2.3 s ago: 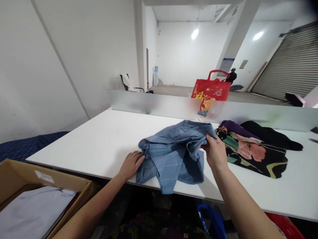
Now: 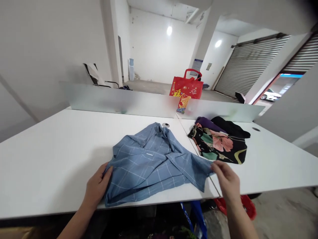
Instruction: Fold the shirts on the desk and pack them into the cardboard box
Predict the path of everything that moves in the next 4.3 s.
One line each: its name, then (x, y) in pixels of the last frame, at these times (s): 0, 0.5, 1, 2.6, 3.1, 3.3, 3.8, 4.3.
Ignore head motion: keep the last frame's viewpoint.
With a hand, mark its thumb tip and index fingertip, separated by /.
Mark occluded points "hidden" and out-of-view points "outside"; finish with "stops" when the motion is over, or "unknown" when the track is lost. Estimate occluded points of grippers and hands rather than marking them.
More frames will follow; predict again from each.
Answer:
blue checked shirt: (152, 165) (154, 165) (151, 170) (143, 170) (139, 167) (141, 166) (142, 166) (146, 155)
left hand: (112, 167)/(113, 163) (107, 167)/(109, 164) outside (114, 143)/(116, 146) (77, 133)/(78, 134) (100, 150)/(101, 148) (107, 146)/(107, 142) (102, 100)/(104, 102)

